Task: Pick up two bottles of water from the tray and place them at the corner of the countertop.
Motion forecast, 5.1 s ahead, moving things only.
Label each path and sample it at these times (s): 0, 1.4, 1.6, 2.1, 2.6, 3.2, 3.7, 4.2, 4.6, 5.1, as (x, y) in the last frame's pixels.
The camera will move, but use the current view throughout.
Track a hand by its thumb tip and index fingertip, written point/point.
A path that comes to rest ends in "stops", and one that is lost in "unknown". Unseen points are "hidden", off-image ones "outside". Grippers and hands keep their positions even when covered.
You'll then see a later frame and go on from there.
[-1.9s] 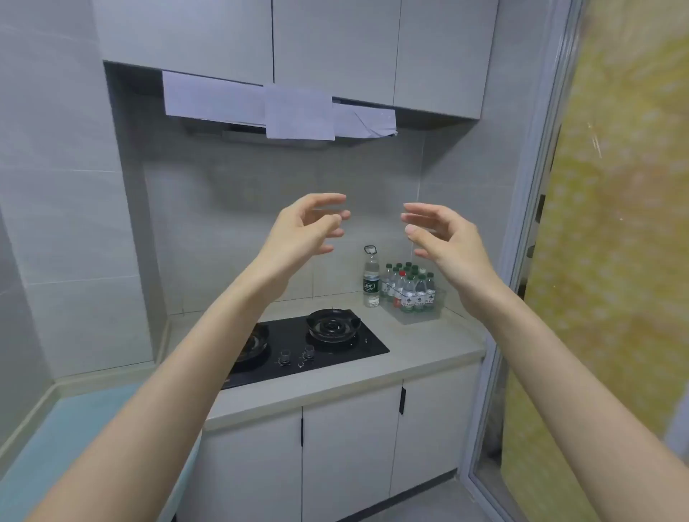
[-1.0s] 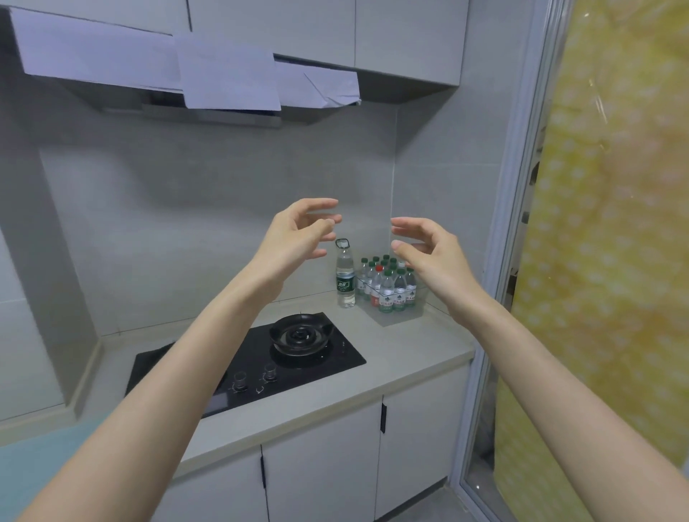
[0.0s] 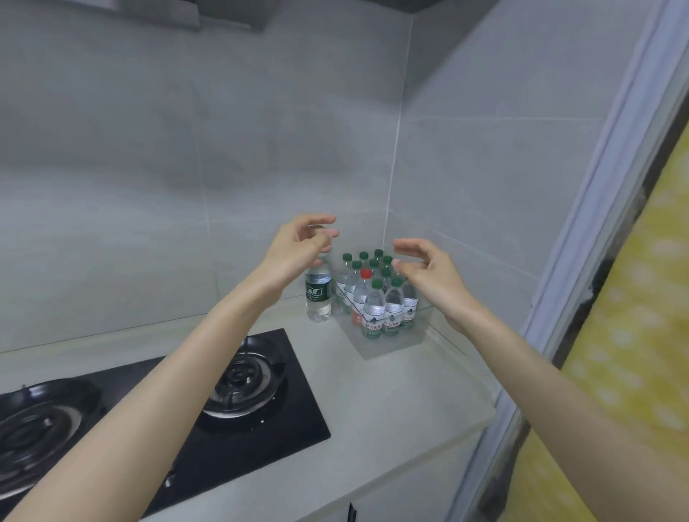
green-capped water bottle: (374, 310) (377, 302) (378, 284) (366, 246) (352, 255) (355, 266) (355, 267) (334, 261) (286, 273) (102, 384)
green-capped water bottle: (393, 307) (393, 307) (393, 307) (393, 307) (393, 307) (393, 304) (392, 281) (372, 252) (331, 261) (200, 336)
left hand: (328, 231)/(336, 217) (352, 263)/(354, 256) (358, 265)/(355, 254) (377, 259)/(360, 237) (369, 259)/(346, 239) (369, 269)/(350, 252) (369, 269)/(349, 252) (351, 259)/(319, 245) (310, 269)/(266, 257) (164, 359)/(73, 356)
right hand: (395, 261)/(394, 241) (375, 294)/(371, 283) (375, 269)/(372, 259) (371, 212)/(369, 201) (385, 251)/(383, 243) (391, 287)/(394, 279) (390, 258)/(390, 249) (369, 222)/(366, 208) (321, 226)/(315, 210) (173, 283)/(157, 259)

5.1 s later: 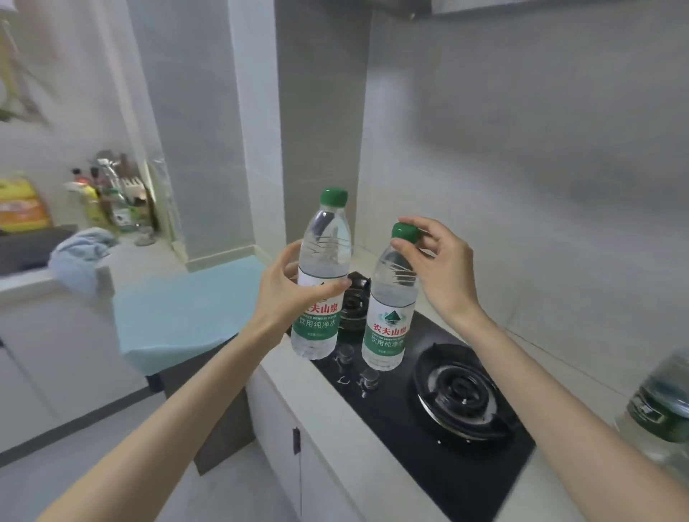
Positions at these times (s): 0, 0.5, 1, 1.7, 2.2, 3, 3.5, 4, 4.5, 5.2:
green-capped water bottle: (321, 277) (73, 263) outside outside outside outside outside outside outside outside
green-capped water bottle: (391, 299) (157, 268) outside outside outside outside outside outside outside outside
left hand: (349, 289)/(322, 250) (100, 269)/(64, 234) outside outside outside outside outside outside outside outside
right hand: (393, 243)/(398, 220) (141, 212)/(146, 191) outside outside outside outside outside outside outside outside

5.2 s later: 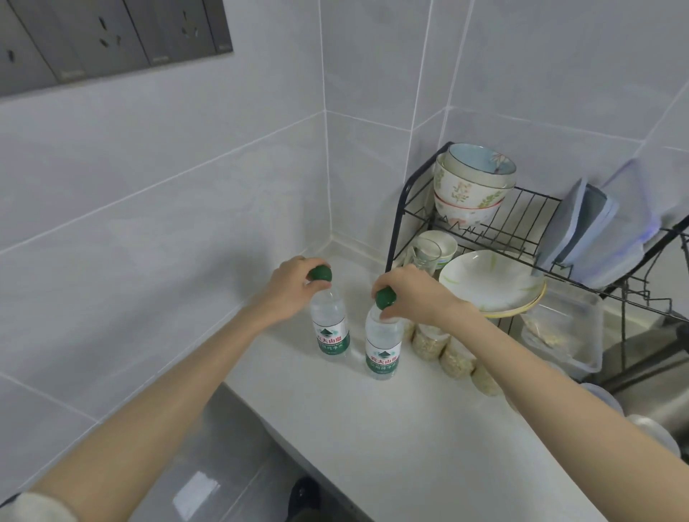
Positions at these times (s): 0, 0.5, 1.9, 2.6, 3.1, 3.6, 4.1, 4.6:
green-capped water bottle: (328, 315) (319, 246) (328, 228) (328, 228) (328, 228) (328, 228) (328, 228) hidden
green-capped water bottle: (383, 335) (348, 270) (353, 242) (353, 242) (353, 242) (353, 242) (353, 242) hidden
left hand: (327, 284)/(329, 273) (321, 227)/(325, 219) (320, 193)/(322, 175) (328, 199)/(333, 174) (370, 232)/(379, 199) (452, 317)/(479, 259) unknown
right hand: (383, 316)/(375, 299) (344, 245)/(348, 235) (355, 208)/(362, 187) (388, 231)/(389, 199) (452, 275)/(459, 234) (607, 421)/(641, 346) unknown

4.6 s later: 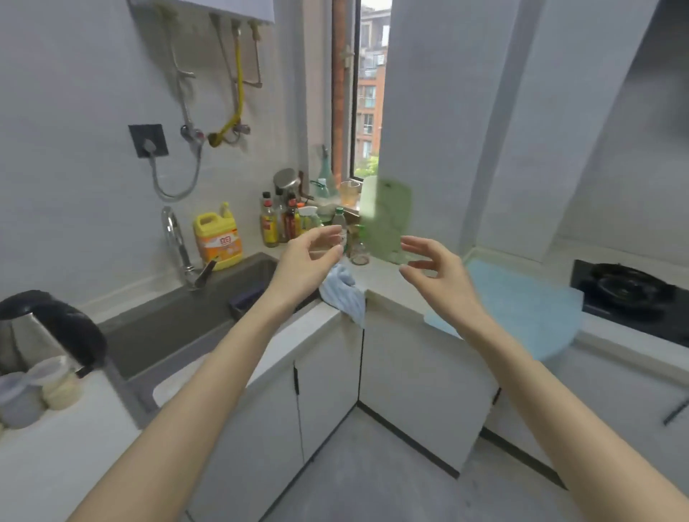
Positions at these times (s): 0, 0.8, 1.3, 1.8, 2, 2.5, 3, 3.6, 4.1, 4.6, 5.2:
left hand: (342, 245)/(345, 224) outside outside outside outside outside outside outside outside outside outside
right hand: (402, 266)/(400, 237) outside outside outside outside outside outside outside outside outside outside

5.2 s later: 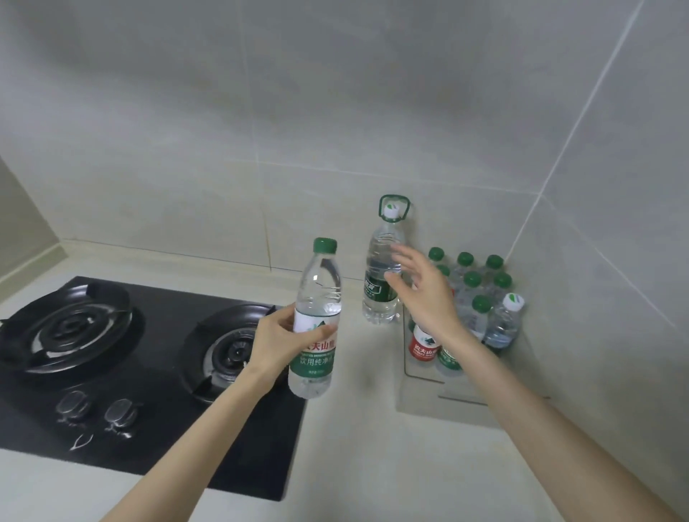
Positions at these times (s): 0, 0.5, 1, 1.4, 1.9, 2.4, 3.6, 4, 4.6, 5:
green-capped water bottle: (317, 321) (352, 300) (344, 302) (310, 300) (137, 384) hidden hidden hidden hidden hidden
red-capped water bottle: (424, 339) (433, 325) (431, 319) (402, 283) (242, 347) outside hidden hidden hidden hidden
left hand: (333, 332)/(322, 316) (370, 312)/(360, 293) (363, 314)/(351, 297) (333, 315)/(315, 291) (173, 405)/(106, 365) unknown
right hand: (386, 276)/(391, 246) (438, 303)/(443, 287) (427, 291)/(439, 272) (395, 242)/(409, 209) (205, 310)/(207, 260) unknown

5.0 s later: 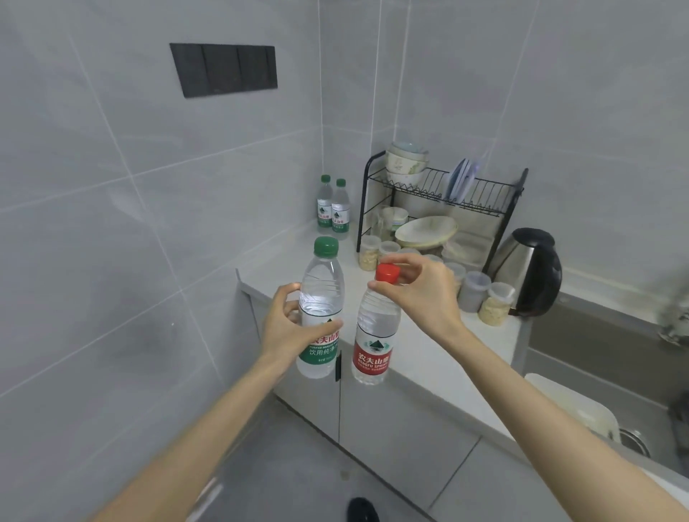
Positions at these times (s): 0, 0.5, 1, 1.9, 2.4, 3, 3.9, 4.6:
green-capped water bottle: (320, 310) (339, 252) (322, 242) (310, 229) (306, 228) (297, 197) (311, 193) (310, 195)
red-capped water bottle: (377, 325) (367, 246) (343, 232) (337, 239) (332, 228) (340, 200) (348, 200) (346, 197)
left hand: (340, 326)/(305, 287) (351, 268)/(328, 247) (332, 258)/(317, 240) (318, 230)/(320, 213) (312, 226)/(314, 217) (303, 195)/(305, 186) (318, 191)/(319, 181) (316, 178)/(320, 165)
right hand: (369, 286)/(380, 262) (360, 231)/(366, 217) (340, 222)/(343, 210) (336, 229)/(336, 217) (331, 213)/(331, 207) (344, 183)/(344, 184) (355, 193)/(357, 179) (344, 187)/(348, 184)

